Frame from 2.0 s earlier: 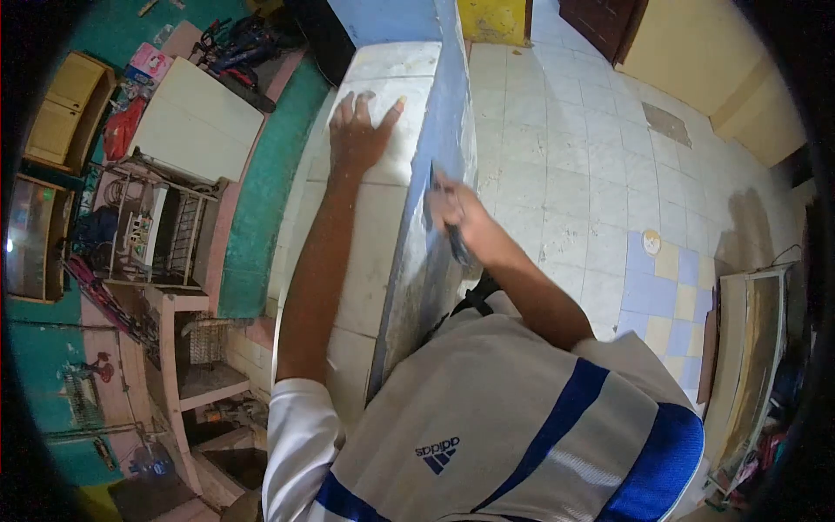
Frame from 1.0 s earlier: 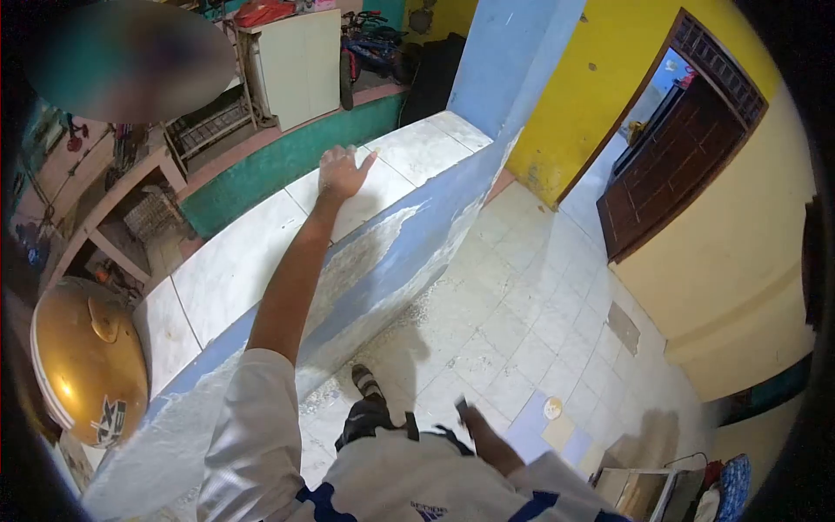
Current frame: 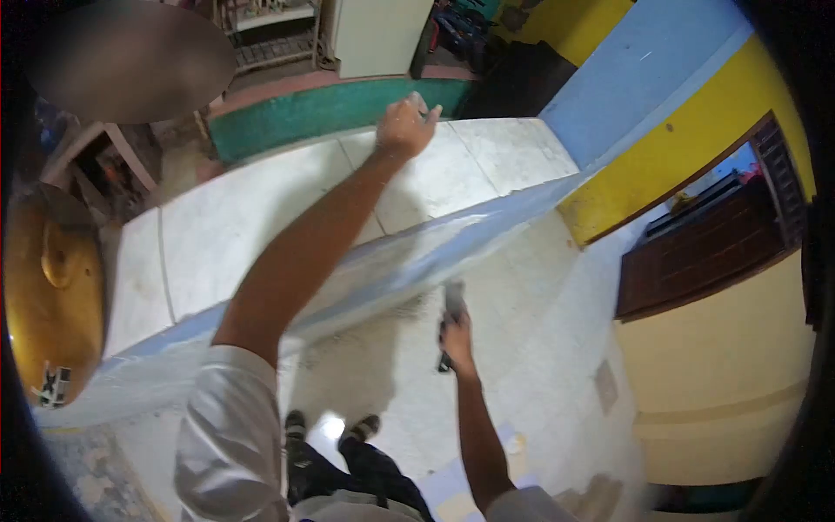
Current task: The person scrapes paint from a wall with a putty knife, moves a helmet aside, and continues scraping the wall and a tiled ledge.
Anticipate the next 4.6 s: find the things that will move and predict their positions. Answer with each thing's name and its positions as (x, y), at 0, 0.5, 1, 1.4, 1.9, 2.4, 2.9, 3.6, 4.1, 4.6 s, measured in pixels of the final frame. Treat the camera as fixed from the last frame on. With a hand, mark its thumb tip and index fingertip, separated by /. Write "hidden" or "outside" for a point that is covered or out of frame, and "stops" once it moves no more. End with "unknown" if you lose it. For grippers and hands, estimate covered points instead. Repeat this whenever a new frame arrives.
putty knife with dark handle: (451, 324) (454, 275) (463, 260) (514, 239) (480, 262) (495, 243) (481, 256) (470, 256) (488, 250) (488, 257)
left hand: (438, 110)/(419, 111) (442, 108)/(423, 110) (437, 105)/(426, 103) (444, 104)/(422, 112) (442, 99)/(420, 112) (445, 106)/(421, 112) (443, 116)/(422, 117) (444, 127)/(431, 113) (433, 126)/(448, 112) (456, 127)/(436, 120)
right hand: (444, 316)/(446, 311) (454, 256)/(460, 245) (459, 239)/(477, 235) (512, 223)/(516, 219) (477, 245)/(481, 232) (486, 230)/(502, 220) (482, 238)/(494, 224) (474, 240)/(494, 224) (484, 238)/(497, 222) (485, 242)/(497, 225)

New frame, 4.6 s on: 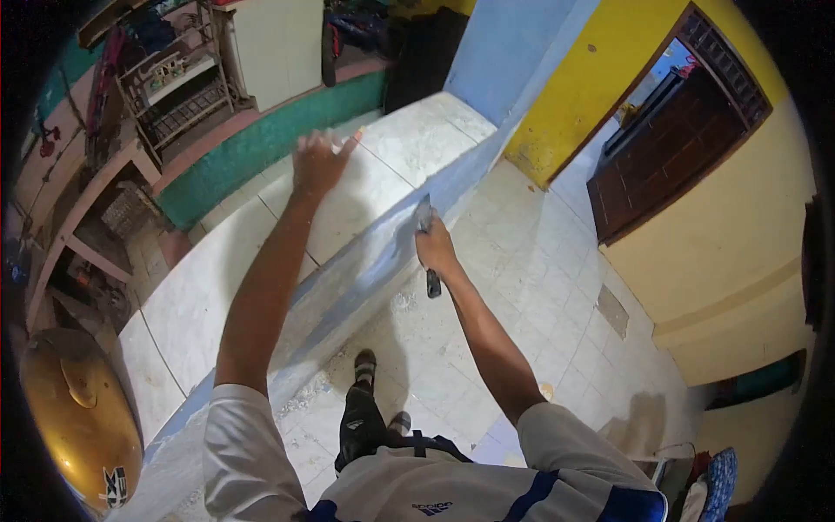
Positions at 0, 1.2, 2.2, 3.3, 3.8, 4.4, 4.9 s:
putty knife with dark handle: (428, 244) (431, 236) (431, 239) (465, 361) (413, 261) (426, 238) (409, 253)
left hand: (354, 141)/(336, 139) (362, 141)/(331, 140) (351, 144)/(325, 137) (347, 145)/(321, 144) (350, 146)/(332, 137) (368, 152)/(342, 136) (365, 154)/(341, 135)
right hand: (419, 232)/(428, 211) (422, 227)/(427, 208) (426, 233)/(434, 217) (463, 364)/(464, 347) (409, 249)/(418, 227) (418, 232)/(426, 212) (408, 245)/(411, 228)

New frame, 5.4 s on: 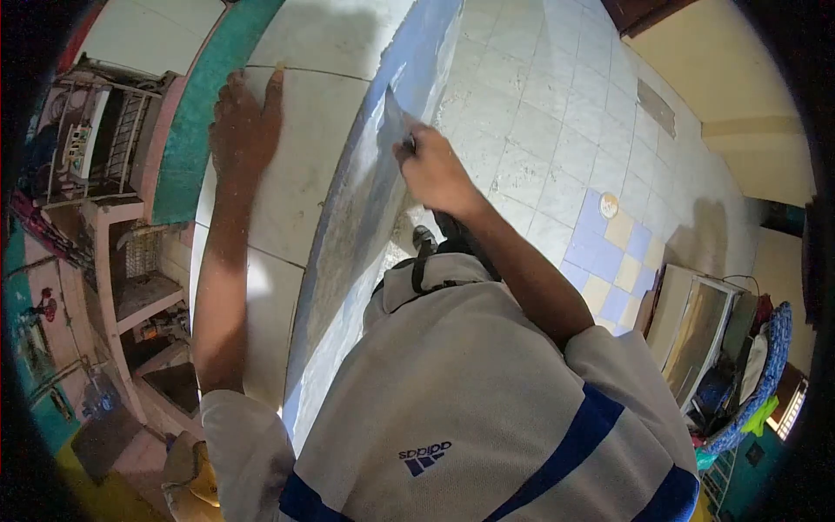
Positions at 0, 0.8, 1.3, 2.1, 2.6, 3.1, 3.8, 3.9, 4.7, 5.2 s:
putty knife with dark handle: (410, 144) (421, 122) (415, 125) (428, 115) (434, 114) (434, 113) (432, 135) (426, 123) stops
left hand: (263, 91)/(251, 67) (284, 82)/(237, 75) (286, 84)/(237, 75) (285, 79)/(235, 76) (273, 84)/(240, 65) (285, 79)/(236, 76) (285, 80)/(236, 72) stops
right hand: (399, 146)/(396, 119) (402, 127)/(400, 123) (405, 116)/(406, 103) (408, 106)/(407, 114) (411, 106)/(412, 115) (412, 97)/(415, 105) (424, 115)/(428, 105) (417, 106)/(426, 93) (412, 97)/(431, 81) (411, 96)/(428, 77)

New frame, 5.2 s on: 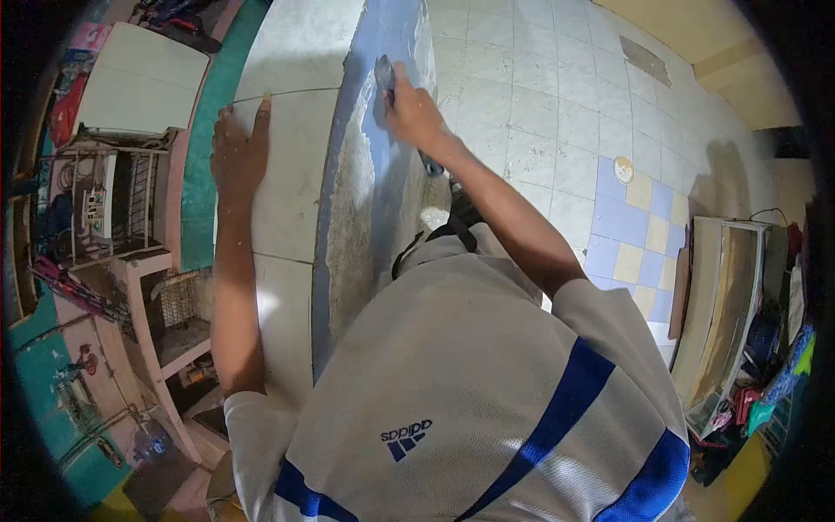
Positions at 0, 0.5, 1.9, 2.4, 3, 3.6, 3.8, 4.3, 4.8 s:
putty knife with dark handle: (402, 111) (406, 104) (409, 99) (411, 79) (407, 145) (402, 153) (404, 149) (412, 137) (395, 146)
right hand: (384, 95)/(395, 74) (387, 89)/(396, 64) (389, 89)/(391, 63) (390, 74)/(400, 51) (389, 125)/(387, 128) (387, 118)/(380, 121) (388, 114)/(382, 120) (391, 112)/(397, 97) (383, 139)/(378, 108)

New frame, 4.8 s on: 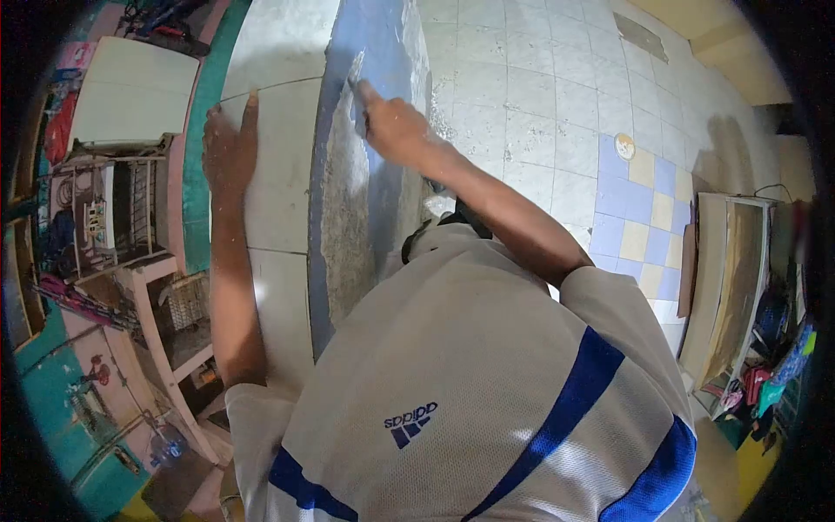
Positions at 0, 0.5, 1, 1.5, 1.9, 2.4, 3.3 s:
putty knife with dark handle: (385, 130) (394, 121) (393, 128) (405, 99) (400, 109) (442, 186) (393, 98)
right hand: (372, 124)/(365, 94) (372, 106)/(366, 76) (371, 111)/(363, 80) (378, 96)/(374, 82) (376, 90)/(376, 69) (425, 190)/(419, 160) (376, 83)/(374, 64)

